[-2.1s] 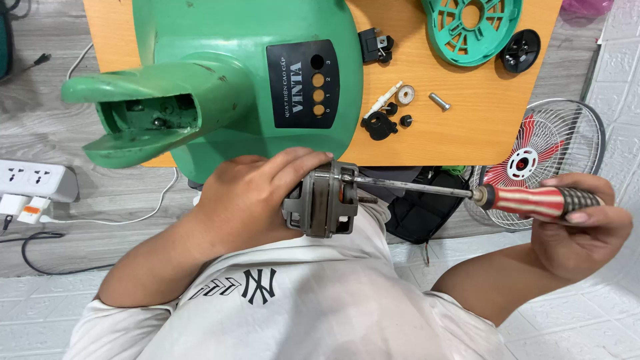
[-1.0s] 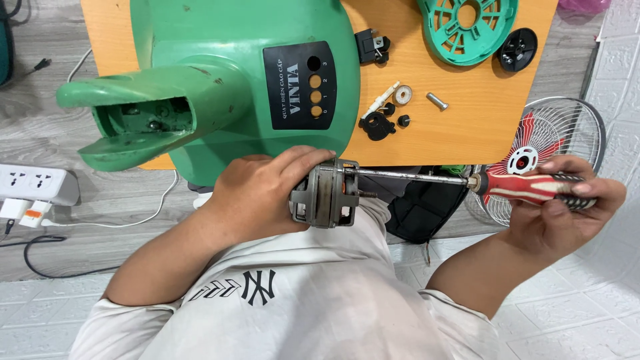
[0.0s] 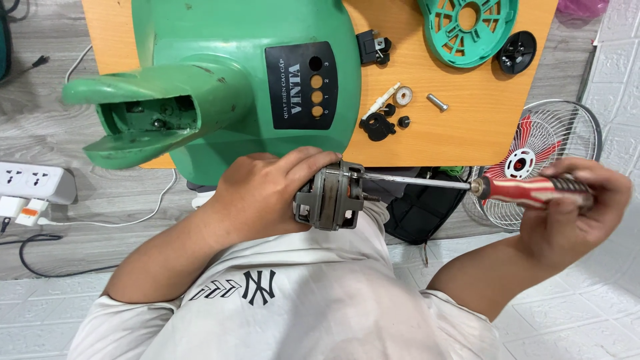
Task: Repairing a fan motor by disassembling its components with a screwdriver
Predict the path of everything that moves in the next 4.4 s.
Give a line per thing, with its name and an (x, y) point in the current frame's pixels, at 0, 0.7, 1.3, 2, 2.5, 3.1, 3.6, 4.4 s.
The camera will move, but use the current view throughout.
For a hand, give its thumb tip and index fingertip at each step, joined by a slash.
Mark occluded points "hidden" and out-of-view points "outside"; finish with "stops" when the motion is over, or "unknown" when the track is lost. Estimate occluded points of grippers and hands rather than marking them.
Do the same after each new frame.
gray metal fan motor: (330, 197) (327, 187) (330, 190) (329, 181) stops
screwdriver with flag-pattern handle: (476, 186) (475, 177) (478, 177) (475, 165) (468, 161) (469, 176) (470, 175) (479, 167)
long silver screw: (345, 174) (343, 161) (348, 167) (349, 153) stops
left hand: (309, 208)/(332, 152) (307, 204)/(329, 143) stops
right hand: (561, 205)/(584, 180) (540, 206)/(589, 198) (579, 219)/(596, 170) (557, 187)/(591, 173) (533, 173)/(567, 167) (537, 209)/(602, 174) (560, 208)/(582, 172) (559, 176)/(621, 167)

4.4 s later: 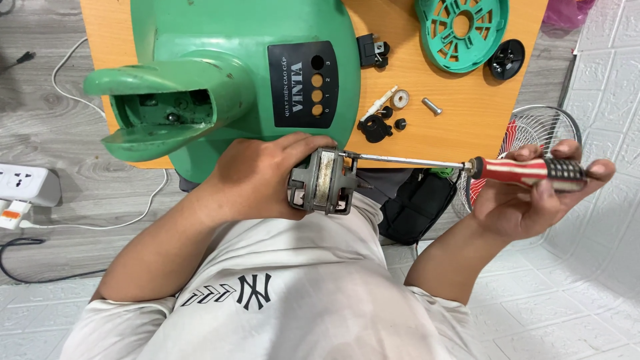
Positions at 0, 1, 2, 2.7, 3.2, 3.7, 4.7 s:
screwdriver with flag-pattern handle: (470, 167) (467, 170) (484, 123) (454, 100) stops
long silver screw: (346, 154) (346, 154) (349, 154) (348, 156) (344, 157) (414, 84) (454, 82)
right hand: (544, 177)/(601, 168) (547, 194)/(566, 179) (530, 143)/(551, 145) (360, 171)/(362, 155) (351, 155)/(356, 157) (419, 90)/(427, 88) (459, 78)/(467, 76)

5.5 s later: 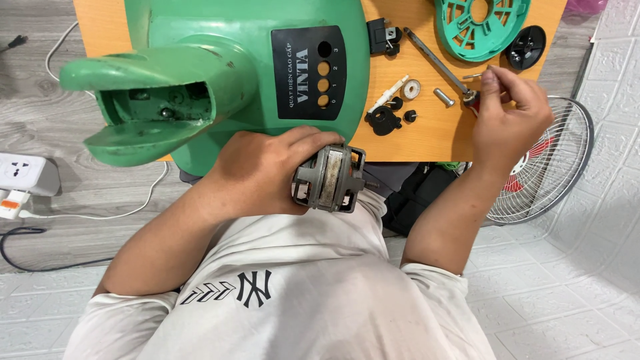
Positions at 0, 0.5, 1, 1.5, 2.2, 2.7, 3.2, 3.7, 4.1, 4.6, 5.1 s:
gray metal fan motor: (329, 178) (331, 179) (331, 174) (326, 166) stops
screwdriver with flag-pattern handle: (467, 94) (467, 94) (467, 94) (458, 104) (520, 217) (470, 183) (489, 223) (494, 217) (499, 212) (502, 232) (512, 214)
long silver screw: (473, 76) (425, 65) (408, 80) stops
long silver screw: hidden hidden hidden hidden hidden (331, 196) (338, 195) (339, 192) (341, 192) (345, 188) (348, 183)
left hand: (309, 197)/(336, 136) (310, 199)/(337, 137) (308, 201)/(335, 131) (312, 203)/(333, 123) (313, 202)/(331, 123) (313, 204)/(331, 125) (312, 205)/(333, 126) (313, 207)/(332, 125) (308, 211)/(332, 126) (314, 205)/(333, 126) (312, 206)/(333, 126)
right hand: (485, 71)/(492, 67) (433, 60)/(441, 63) (482, 76)/(485, 76) (463, 146)/(498, 124) (609, 235)/(613, 199) (558, 189)/(587, 160) (592, 279)/(604, 232) (589, 255)/(615, 256) outside/(580, 211) (631, 319)/(601, 241) (583, 246)/(633, 207)

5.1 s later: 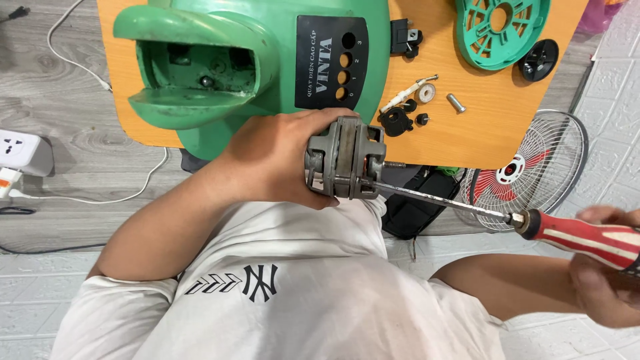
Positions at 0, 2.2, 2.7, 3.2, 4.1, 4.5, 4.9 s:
screwdriver with flag-pattern handle: (516, 220) (506, 217) (506, 206) (503, 207) (504, 209) (499, 207) (498, 213)
right hand: (584, 254)/(636, 218) (639, 237)/(607, 229) (629, 264)/(583, 208) (629, 221)/(615, 197) (633, 246)/(611, 211) (624, 225)/(631, 200) (633, 269)/(624, 199)

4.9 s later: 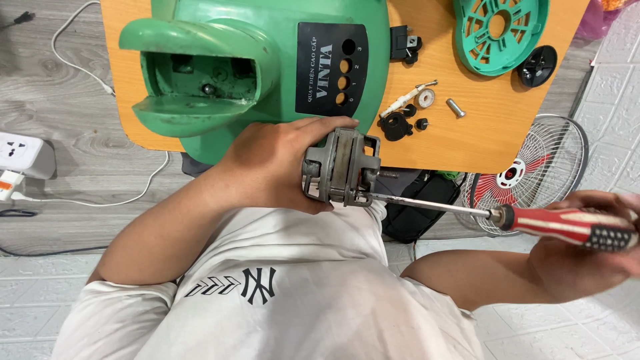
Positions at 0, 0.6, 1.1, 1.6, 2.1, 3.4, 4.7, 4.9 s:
gray metal fan motor: (341, 167) (340, 166) (340, 165) (340, 166) (341, 166) (340, 167) (342, 168) (356, 174)
screwdriver with flag-pattern handle: (495, 215) (496, 219) (500, 222) (500, 235) (501, 226) (498, 232) (541, 254) (510, 248)
long silver screw: (355, 194) (356, 193) (356, 193) (357, 193) (360, 193) (359, 194) (360, 194) (376, 207)
left hand: (320, 206)/(352, 123) (319, 205)/(351, 121) (319, 206)/(350, 120) (319, 204)/(351, 120) (321, 204)/(352, 122) (316, 206)/(350, 120) (320, 205)/(349, 121) (339, 211)/(357, 128)
right hand: (627, 271)/(619, 202) (598, 265)/(631, 217) (595, 270)/(636, 233) (596, 294)/(633, 249) (613, 285)/outside (580, 253)/(627, 241) outside/(639, 288) (539, 295)/(561, 269)

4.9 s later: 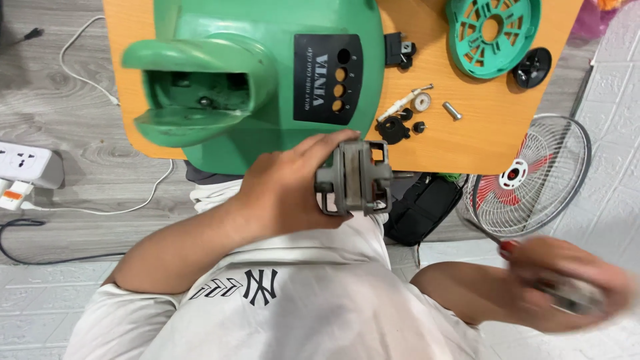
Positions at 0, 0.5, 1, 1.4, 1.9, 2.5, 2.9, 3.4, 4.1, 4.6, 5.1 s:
gray metal fan motor: (353, 178) (368, 185) (364, 198) (364, 204) (366, 197) (365, 192) (368, 190) (363, 192) stops
screwdriver with flag-pattern handle: (508, 248) (430, 223) (434, 226) (414, 239) (469, 185) (433, 220) (429, 219) (474, 188) (427, 223) (420, 230) (455, 191)
long silver screw: (373, 210) (387, 216) (381, 227) (378, 225) (383, 219) (385, 210) (387, 214) (381, 213) stops
left hand: (338, 214)/(353, 133) (353, 212)/(363, 134) (338, 233)/(360, 152) (341, 237)/(362, 170) (349, 239)/(365, 162) (352, 234)/(363, 153) (343, 213)/(358, 143) (344, 225)/(350, 149) (343, 227)/(350, 150) (342, 235)/(349, 152) (343, 236)/(351, 155)
right hand: (538, 295)/(559, 268) (382, 227)/(400, 208) (384, 235)/(392, 223) (385, 229)/(389, 218) (399, 218)/(400, 210) (394, 211)/(396, 203) (394, 222)/(397, 206) (387, 223)/(391, 218) (386, 223)/(394, 209) (385, 225)/(390, 213) (392, 223)/(393, 217)

